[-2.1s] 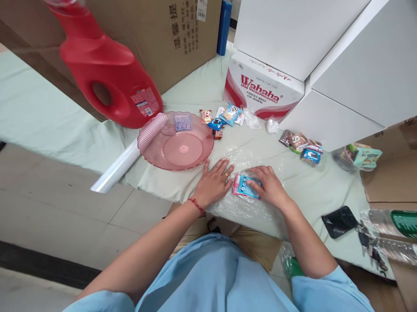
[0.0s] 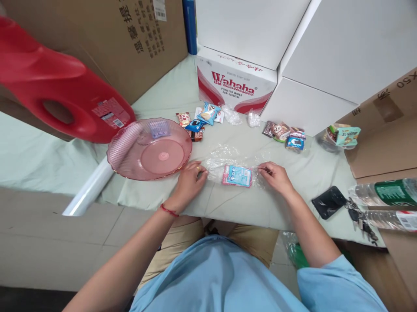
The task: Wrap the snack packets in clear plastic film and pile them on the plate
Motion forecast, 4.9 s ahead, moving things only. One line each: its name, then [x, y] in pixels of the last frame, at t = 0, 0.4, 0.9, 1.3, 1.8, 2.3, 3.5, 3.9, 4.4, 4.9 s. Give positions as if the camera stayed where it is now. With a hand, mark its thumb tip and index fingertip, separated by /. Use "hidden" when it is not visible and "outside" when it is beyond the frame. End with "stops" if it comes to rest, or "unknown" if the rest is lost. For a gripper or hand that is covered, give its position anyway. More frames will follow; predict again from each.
pink and blue snack packet: [237, 176] [237, 176] [240, 175] [240, 177] [238, 175] [237, 175] [234, 176] [221, 177] [219, 176] [228, 176]
clear plastic film sheet: [235, 168] [234, 169] [233, 167] [227, 170] [238, 177] [241, 178] [242, 178] [222, 177] [220, 175] [230, 175]
left hand: [206, 171]/[207, 174] [206, 198]/[210, 190] [239, 185]/[243, 176] [237, 185]/[242, 176] [222, 179]/[229, 179] [220, 171]/[215, 169] [245, 196]/[249, 185] [238, 197]/[244, 192] [226, 223]/[236, 213] [224, 221]/[234, 215]
right hand: [260, 170]/[257, 170] [267, 164]/[265, 158] [236, 157]/[237, 153] [241, 169]/[239, 171] [239, 187]/[228, 180] [240, 189]/[228, 185] [250, 174]/[253, 176] [227, 171]/[225, 173] [212, 178]/[220, 174] [229, 180]/[229, 177]

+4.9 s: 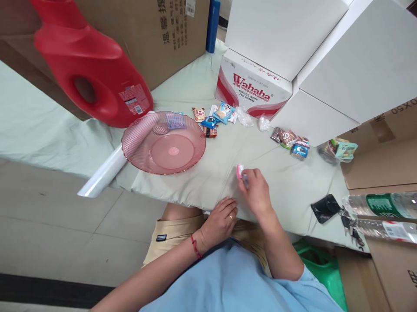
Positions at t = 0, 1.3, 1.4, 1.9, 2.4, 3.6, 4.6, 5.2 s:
pink and blue snack packet: [242, 173] [287, 153] stops
clear plastic film sheet: [244, 117] [244, 117] [244, 117] [242, 117] [245, 159] [234, 172] [248, 169] [241, 171]
left hand: [233, 216]/[243, 211] [206, 184]/[210, 180] [206, 184]/[212, 180] [206, 185]/[212, 180] [217, 185]/[216, 174] [218, 158]/[221, 172] [233, 180]/[232, 182] [208, 168]/[201, 172]
right hand: [241, 178]/[240, 175] [290, 153]/[293, 155] [292, 154]/[295, 156] [251, 126]/[247, 120] [253, 159]/[254, 160] [247, 168]/[245, 168] [261, 159]/[262, 163] [268, 161]/[266, 164]

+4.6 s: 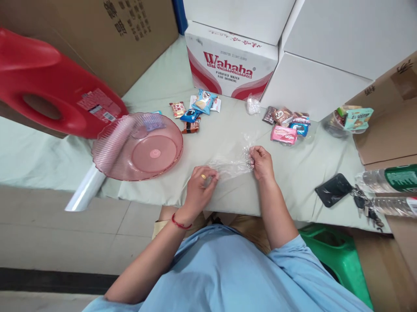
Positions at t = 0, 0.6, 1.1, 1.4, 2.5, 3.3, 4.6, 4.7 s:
clear plastic film sheet: [232, 162] [226, 164] [230, 163] [238, 167] [223, 174] stops
light blue snack packet: [204, 101] [204, 101] [204, 101] [204, 101] [204, 101] [233, 117] [229, 168] [227, 169]
left hand: [218, 176]/[218, 177] [189, 167]/[184, 171] [206, 175]/[211, 168] [215, 167]/[217, 155] [216, 169]/[217, 155] [215, 169]/[217, 155] [217, 179]/[213, 164] [215, 180]/[212, 165]
right hand: [249, 148]/[252, 152] [259, 148]/[259, 151] [257, 147]/[264, 140] [264, 153]/[270, 143] [242, 149]/[242, 146] [234, 124]/[235, 114] [231, 175]/[230, 161] [230, 176]/[228, 160]

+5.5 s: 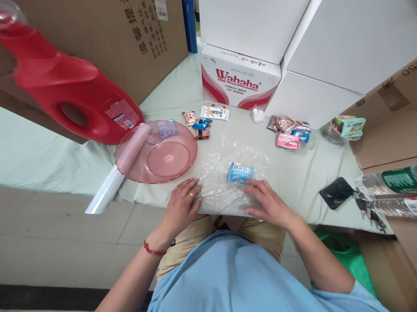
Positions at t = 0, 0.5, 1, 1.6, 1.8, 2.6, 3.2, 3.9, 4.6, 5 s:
clear plastic film sheet: [233, 176] [244, 169] [246, 167] [248, 168] [246, 166] [239, 164] [244, 165] [241, 173] stops
left hand: [199, 197]/[204, 187] [215, 170]/[215, 173] [216, 158]/[215, 153] [243, 182]/[248, 173] [242, 183]/[248, 175] [244, 184]/[248, 175] [243, 183]/[248, 175] [226, 179]/[234, 179] [213, 157]/[213, 160] [211, 156]/[212, 162]
right hand: [245, 209]/[241, 188] [266, 192]/[260, 193] [262, 173]/[261, 174] [266, 171]/[263, 173] [259, 152]/[257, 150] [226, 129]/[230, 128] [244, 155]/[248, 155] [244, 188]/[238, 190] [239, 190]/[235, 181] [233, 194]/[225, 182]

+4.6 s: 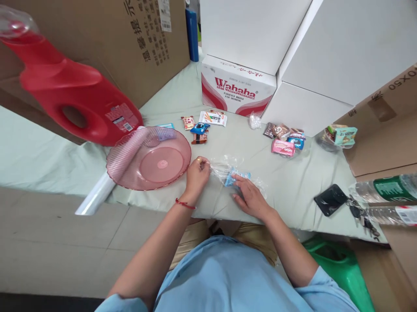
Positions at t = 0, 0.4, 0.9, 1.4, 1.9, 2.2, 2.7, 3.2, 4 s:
clear plastic film sheet: [234, 175] [233, 177] [232, 178] [238, 172] [241, 178] [229, 172] [226, 173] [253, 174] hidden
light blue snack packet: [237, 179] [238, 176] [234, 177] [234, 170] [234, 174] [229, 173] [226, 173] [253, 174] [281, 178]
pink translucent plate: [149, 159] [149, 159] [149, 159] [149, 159] [149, 159] [149, 159] [149, 159] [149, 159] [218, 174]
left hand: [209, 161]/[209, 164] [207, 160]/[208, 165] [212, 172]/[211, 169] [243, 186]/[247, 177] [238, 193]/[244, 177] [238, 194]/[242, 184] [226, 200]/[232, 192] [223, 205]/[231, 202] [219, 205]/[225, 207]
right hand: [234, 195]/[230, 185] [228, 198]/[220, 186] [234, 196]/[226, 186] [241, 186]/[234, 182] [257, 184]/[258, 185] [236, 165]/[236, 167] [218, 176]/[227, 169] [262, 176]/[263, 172] [288, 181]/[291, 179]

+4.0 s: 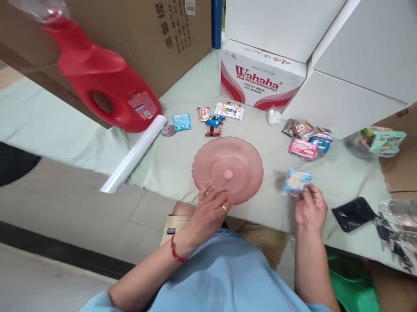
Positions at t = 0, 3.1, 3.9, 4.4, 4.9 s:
light blue snack packet: [296, 182] [267, 167] stops
pink translucent plate: [228, 171] [266, 176] stops
dark blue wrapped snack packet: [320, 145] [319, 150] [276, 187] stops
brown wrapped snack packet: [302, 130] [302, 130] [302, 130] [302, 130] [309, 125]
left hand: [226, 202]/[232, 205] [227, 188]/[230, 188] stops
right hand: [304, 187]/[308, 185] [319, 144]/[328, 154] [279, 183]/[279, 186] [310, 131]/[308, 136] [308, 123]/[310, 128]

